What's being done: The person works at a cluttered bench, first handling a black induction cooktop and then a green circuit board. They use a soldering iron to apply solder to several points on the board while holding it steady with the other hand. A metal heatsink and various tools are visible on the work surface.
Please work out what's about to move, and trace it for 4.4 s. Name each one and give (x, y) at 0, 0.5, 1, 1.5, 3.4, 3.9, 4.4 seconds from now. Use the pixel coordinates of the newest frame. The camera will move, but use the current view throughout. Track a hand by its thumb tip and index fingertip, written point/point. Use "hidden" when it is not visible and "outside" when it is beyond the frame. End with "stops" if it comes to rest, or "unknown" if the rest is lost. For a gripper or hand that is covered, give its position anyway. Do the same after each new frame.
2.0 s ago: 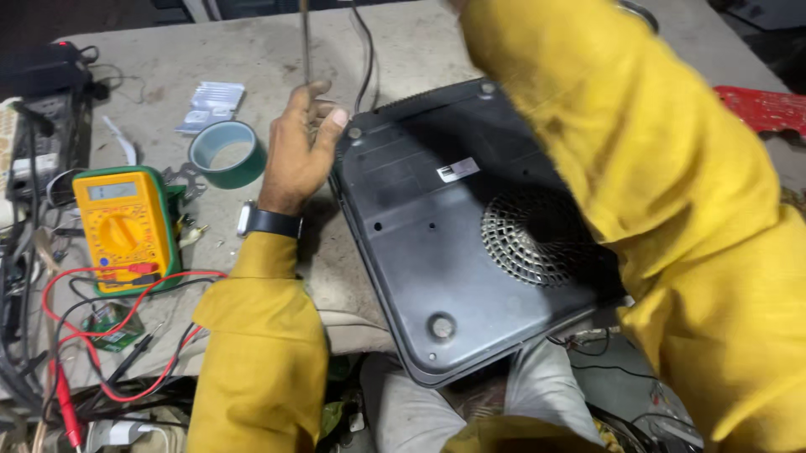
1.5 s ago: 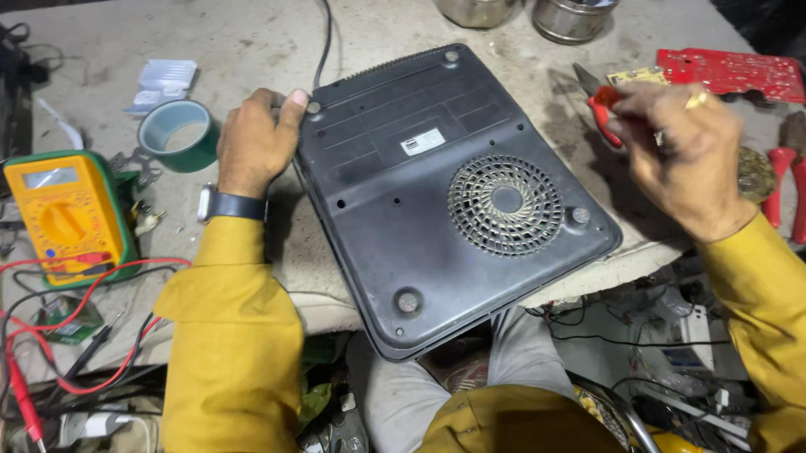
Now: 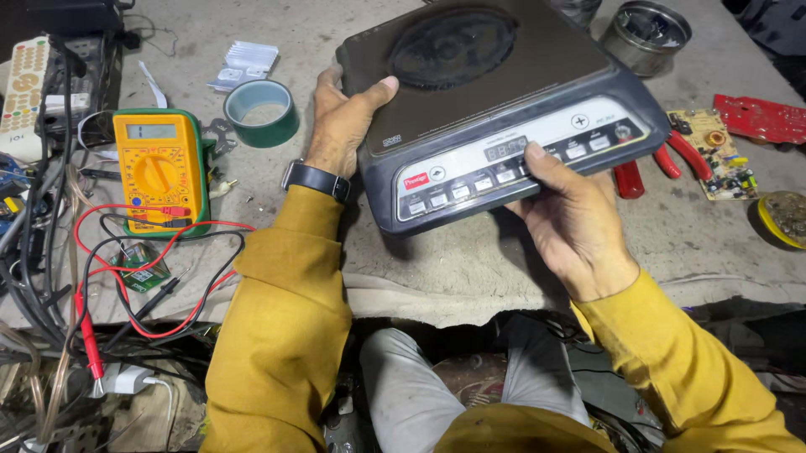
black induction cooktop: (491, 101) (465, 126) (481, 122) (463, 120) (464, 188) (446, 116) (446, 137)
silver finned heatsink: (244, 65) (244, 65) (244, 65) (244, 65) hidden hidden (296, 147)
left hand: (392, 90)/(349, 73) (367, 92)/(338, 72) (379, 98)/(335, 74) (386, 98)/(336, 71) unknown
right hand: (539, 149)/(537, 125) (550, 244)/(505, 248) (568, 204)/(583, 159) (523, 94)/(544, 72) (522, 241)/(544, 146) (522, 245)/(541, 143) (520, 237)/(537, 141)

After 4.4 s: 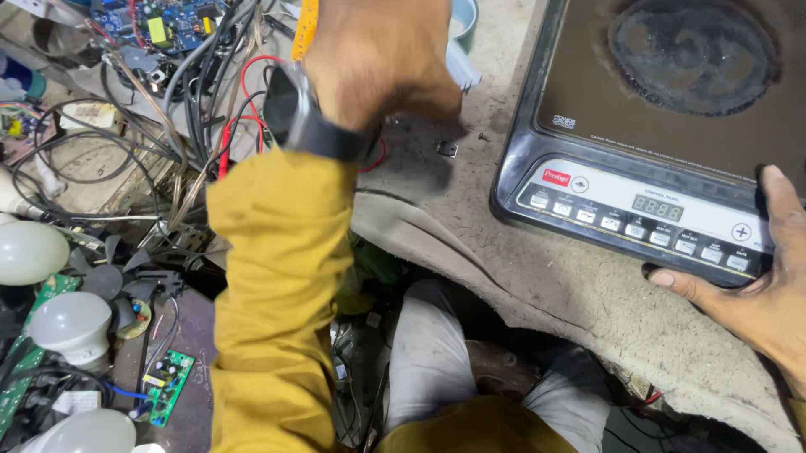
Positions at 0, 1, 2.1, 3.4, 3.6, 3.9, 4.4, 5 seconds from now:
black induction cooktop: (667, 120) (612, 13) outside (454, 20) (454, 20) (454, 20) (454, 20) hidden
silver finned heatsink: (461, 65) (439, 174) hidden (393, 149) (362, 131) (385, 131) (541, 174) (541, 180)
small black transistor: (446, 148) (446, 148) (446, 148) (446, 148) (427, 163) (460, 174) (643, 261) (651, 271)
left hand: (432, 96)/(420, 62) (446, 94)/(434, 81) (443, 114)/(425, 104) (399, 184)/(328, 98) (393, 163)/(300, 84) (423, 166)/(342, 85) (537, 215)/(519, 140) (548, 218)/(522, 146)
right hand: (662, 275)/(767, 175) (692, 97)/(776, 36) outside (525, 200)/(525, 180) (438, 180)/(448, 156) (463, 187)/(468, 169) (654, 266)/(640, 243) (656, 279)/(644, 255)

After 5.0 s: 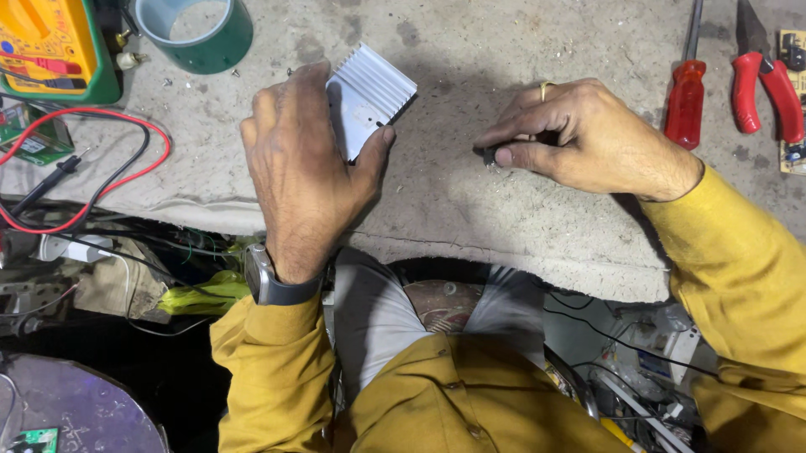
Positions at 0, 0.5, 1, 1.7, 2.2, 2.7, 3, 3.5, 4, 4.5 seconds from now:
silver finned heatsink: (368, 98) (366, 95) (351, 99) stops
small black transistor: (491, 157) (498, 132) (499, 128) (497, 136) (495, 132) (496, 134) (500, 130) (497, 130) stops
left hand: (384, 136)/(317, 63) (402, 129)/(365, 91) (476, 156)/(473, 131) (455, 169)/(480, 139) (465, 170)/(476, 138) (473, 162)/(477, 141) (484, 165)/(481, 142) (464, 173)/(474, 136) (482, 164)/(475, 138) (488, 162)/(477, 134)
right hand: (499, 164)/(483, 143) (511, 134)/(507, 118) (513, 128)/(510, 110) (510, 138)/(502, 114) (510, 136)/(503, 111) (510, 139)/(505, 115) (513, 132)/(507, 111) (511, 129)/(504, 110) stops

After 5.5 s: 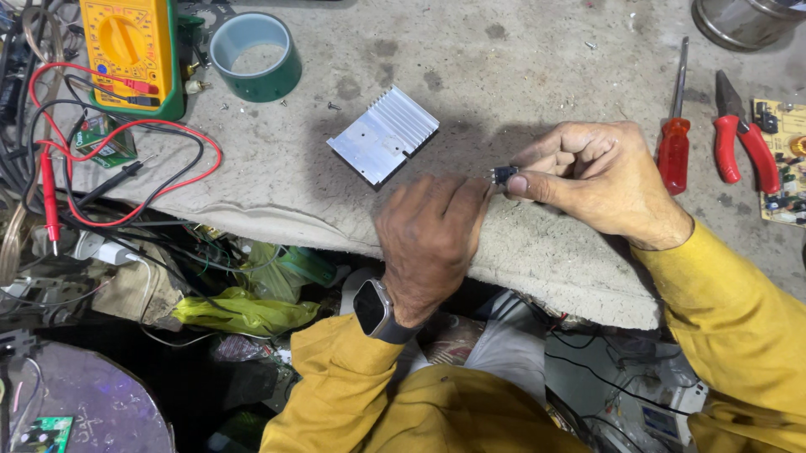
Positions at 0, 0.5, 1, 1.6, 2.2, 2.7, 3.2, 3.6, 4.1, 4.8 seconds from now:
left hand: (487, 193)/(479, 180) (488, 203)/(480, 207) (479, 197)/(461, 185) (420, 207)/(405, 189) (385, 200)/(338, 110) (294, 128)/(302, 120) (233, 112)/(225, 100) (220, 117)/(212, 115) (506, 219)/(524, 206) (573, 255)/(562, 217)

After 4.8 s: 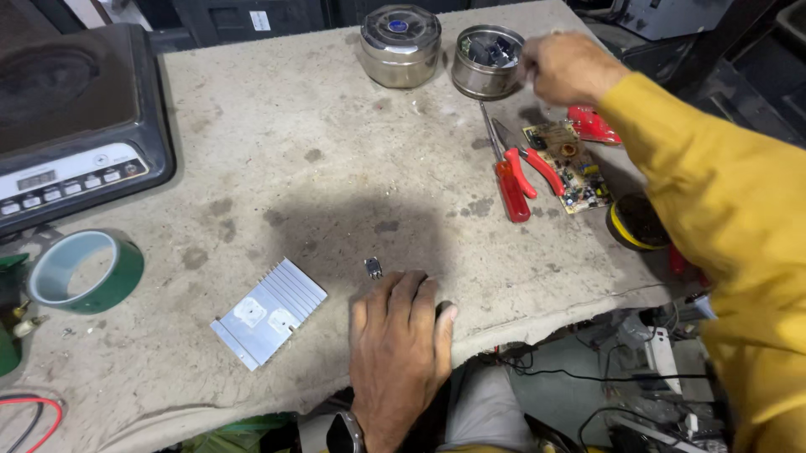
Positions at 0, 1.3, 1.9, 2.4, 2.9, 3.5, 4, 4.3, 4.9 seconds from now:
yellow circuit board with red underside: (592, 125) (592, 125) (629, 111) (637, 90) (621, 130) stops
green circuit board with beige component side: (568, 166) (568, 166) (568, 166) (568, 166) (564, 166) (566, 166) (559, 124) (477, 255) (470, 294)
left hand: (449, 312)/(424, 284) (447, 322)/(417, 297) (446, 316)/(419, 287) (450, 312)/(422, 286) (449, 311)/(422, 286) (449, 314)/(419, 287) (448, 317)/(419, 288) (438, 310)/(426, 270) (439, 261)/(432, 269)

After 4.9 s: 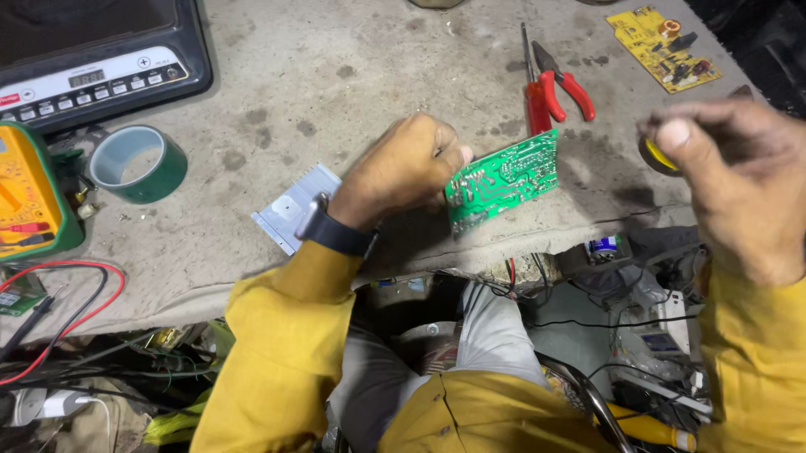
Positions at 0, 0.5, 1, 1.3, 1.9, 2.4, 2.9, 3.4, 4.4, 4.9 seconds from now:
green circuit board with beige component side: (502, 180) (512, 198) (497, 170) (500, 171) (513, 155) stops
grey-handled soldering iron: hidden (735, 250) outside outside outside (678, 226) (645, 227) (652, 223) (649, 224) (645, 224)
left hand: (470, 165)/(462, 176) (466, 198)/(491, 194) (466, 200)/(476, 193) (473, 203)/(483, 192) (489, 184)/(494, 193) (494, 184)/(502, 184) (492, 186)/(495, 185) stops
right hand: (660, 143)/(658, 130) (778, 262)/(705, 257) outside outside outside (698, 226)/(689, 240) (652, 221)/(644, 225) (657, 224)/(653, 222) (661, 222)/(649, 229) (655, 218)/(646, 226)

